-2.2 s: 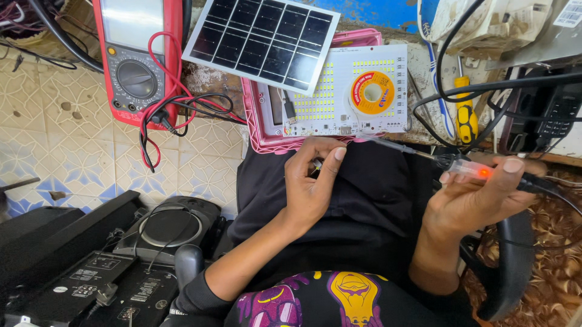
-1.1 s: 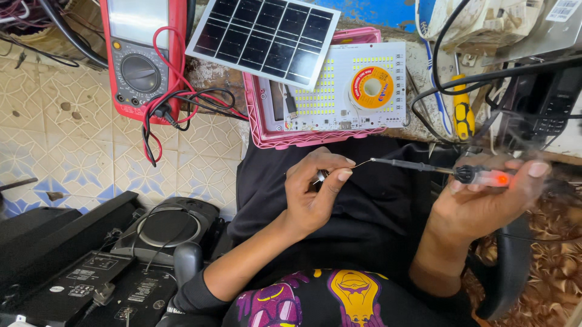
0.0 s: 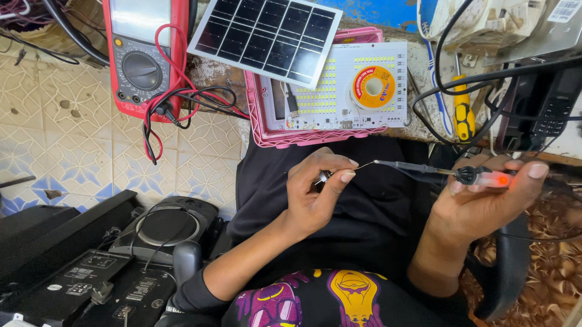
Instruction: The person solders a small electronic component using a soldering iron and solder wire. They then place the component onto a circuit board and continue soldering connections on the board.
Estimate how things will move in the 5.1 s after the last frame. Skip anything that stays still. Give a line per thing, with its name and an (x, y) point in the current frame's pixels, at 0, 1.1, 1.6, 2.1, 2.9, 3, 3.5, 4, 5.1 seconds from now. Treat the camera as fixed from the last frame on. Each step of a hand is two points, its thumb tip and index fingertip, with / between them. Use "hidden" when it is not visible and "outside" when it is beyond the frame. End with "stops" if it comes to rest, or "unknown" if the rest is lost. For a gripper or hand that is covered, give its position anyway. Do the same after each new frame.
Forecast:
soldering iron with clear and orange handle: (467, 175) (468, 175) (466, 175) (465, 175) (474, 178) (477, 181) (480, 190) stops
short piece of solder wire: (362, 166) (363, 166) (362, 165) (362, 165) (364, 168) (364, 170) (372, 184) stops
small black and silver component: (322, 178) (323, 178) (322, 177) (323, 178) (322, 181) (321, 184) (323, 196) stops
left hand: (350, 172)/(351, 167) (349, 170)/(352, 167) (349, 170)/(352, 167) (350, 171)/(353, 167) (349, 174)/(352, 170) (350, 176)/(352, 173) (354, 189)/(359, 185) (355, 194)/(361, 191) (355, 191)/(359, 194)
right hand: (478, 173)/(538, 169) (479, 175)/(539, 168) (472, 174)/(538, 169) (477, 171)/(537, 170) (482, 176)/(552, 176) (484, 178)/(556, 180) (483, 184)/(562, 197) (517, 183)/(546, 185) (558, 197)/(522, 183)

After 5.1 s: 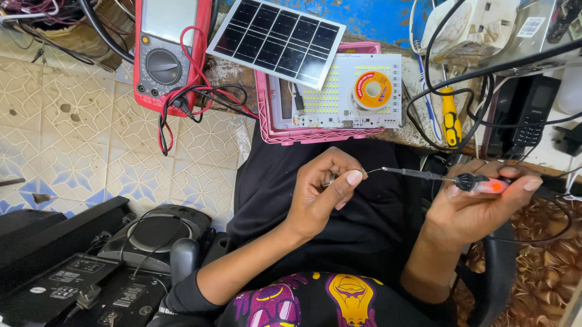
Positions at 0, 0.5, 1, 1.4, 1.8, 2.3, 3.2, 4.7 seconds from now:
short piece of solder wire: (373, 171) (372, 170) (373, 169) (373, 168) (372, 168) (371, 168) (354, 173) hidden
small black and silver component: (328, 180) (328, 179) (330, 179) (329, 179) (328, 178) (326, 178) (316, 189) (275, 165)
left hand: (356, 174)/(359, 178) (357, 172)/(359, 177) (356, 173)/(359, 177) (356, 173)/(359, 176) (355, 172)/(359, 175) (353, 173)/(357, 175) (341, 177)/(343, 182) (294, 150)/(295, 147)
right hand: (534, 186)/(503, 176) (533, 186)/(501, 176) (535, 186)/(504, 173) (532, 184)/(501, 172) (536, 185)/(504, 171) (478, 172)/(518, 175) outside (506, 296)/(520, 253)

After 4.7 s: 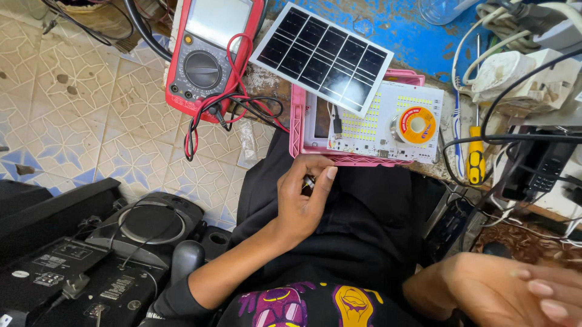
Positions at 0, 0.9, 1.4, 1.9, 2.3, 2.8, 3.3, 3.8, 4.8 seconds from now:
soldering iron with clear and orange handle: hidden (517, 252) (517, 248) (499, 241) (489, 238) (508, 235) (493, 232) (495, 237) (477, 210)
black USB plug on a short cable: (337, 125) (337, 125) (337, 125) (344, 127) (342, 129) (346, 130) (365, 143) (361, 146) (361, 146)
left hand: (330, 171)/(331, 167) (345, 158)/(342, 116) (361, 164)/(346, 122) (362, 150)/(339, 118) (358, 142)/(341, 125) (350, 141)/(340, 133) (380, 158)/(361, 146) (351, 156)/(348, 162) (338, 173)/(337, 171)
right hand: outside/(544, 303) (524, 310)/(531, 275) (529, 306)/(534, 280) (507, 299)/(483, 254) (496, 296)/(467, 252) (526, 292)/(528, 270) (506, 292)/(483, 251) (509, 259)/(523, 260) (535, 244)/(497, 234)

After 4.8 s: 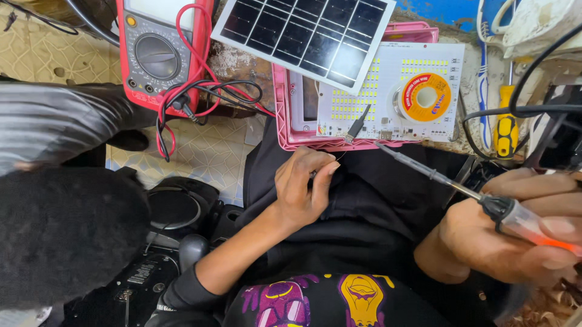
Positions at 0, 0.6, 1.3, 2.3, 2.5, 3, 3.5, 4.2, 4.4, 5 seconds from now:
soldering iron with clear and orange handle: (497, 208) (469, 196) (449, 172) (447, 170) (446, 170) (445, 170) (442, 170) (445, 172) (442, 171) (447, 172)
right hand: (573, 261)/(522, 235) (534, 244)/(516, 219) (506, 216)/(493, 185) (502, 212)/(490, 187) (510, 219)/(491, 184) (499, 213)/(489, 187) (497, 215)/(485, 188) (497, 216)/(490, 190) (497, 215)/(486, 189) (497, 212)/(492, 190)

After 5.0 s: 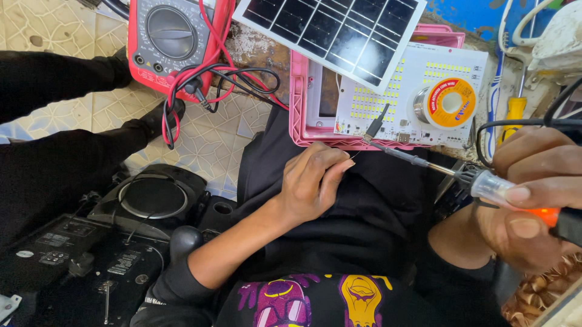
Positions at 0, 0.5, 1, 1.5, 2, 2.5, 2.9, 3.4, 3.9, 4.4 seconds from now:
soldering iron with clear and orange handle: (470, 178) (474, 179) (471, 179) (469, 177) (467, 176) (470, 178) (467, 177) (469, 177) (500, 187) (486, 172)
right hand: (522, 221)/(514, 199) (535, 228)/(520, 197) (532, 226)/(516, 196) (529, 219)/(515, 197) (522, 218)/(510, 197) (526, 224)/(514, 197) (524, 225)/(511, 196) (522, 220)/(512, 197) (574, 244)/(544, 205) (438, 227)/(447, 208)

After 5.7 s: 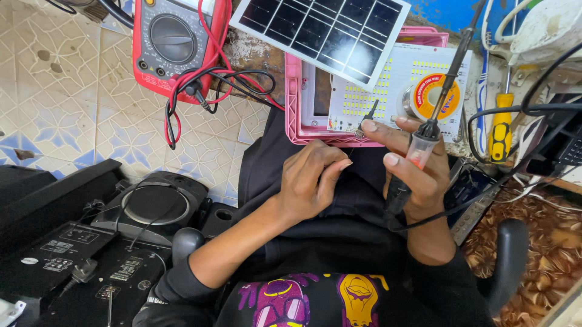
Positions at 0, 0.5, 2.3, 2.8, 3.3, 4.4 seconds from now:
short piece of solder wire: (350, 155) (352, 158) hidden hidden hidden (432, 153)
left hand: (348, 159)/(346, 159) (348, 162)/(348, 161) (354, 174)/(353, 163) (352, 173)/(348, 163) (343, 171)/(343, 160) (343, 146)/(344, 141)
right hand: (385, 171)/(385, 161) (386, 182)/(377, 171) unknown

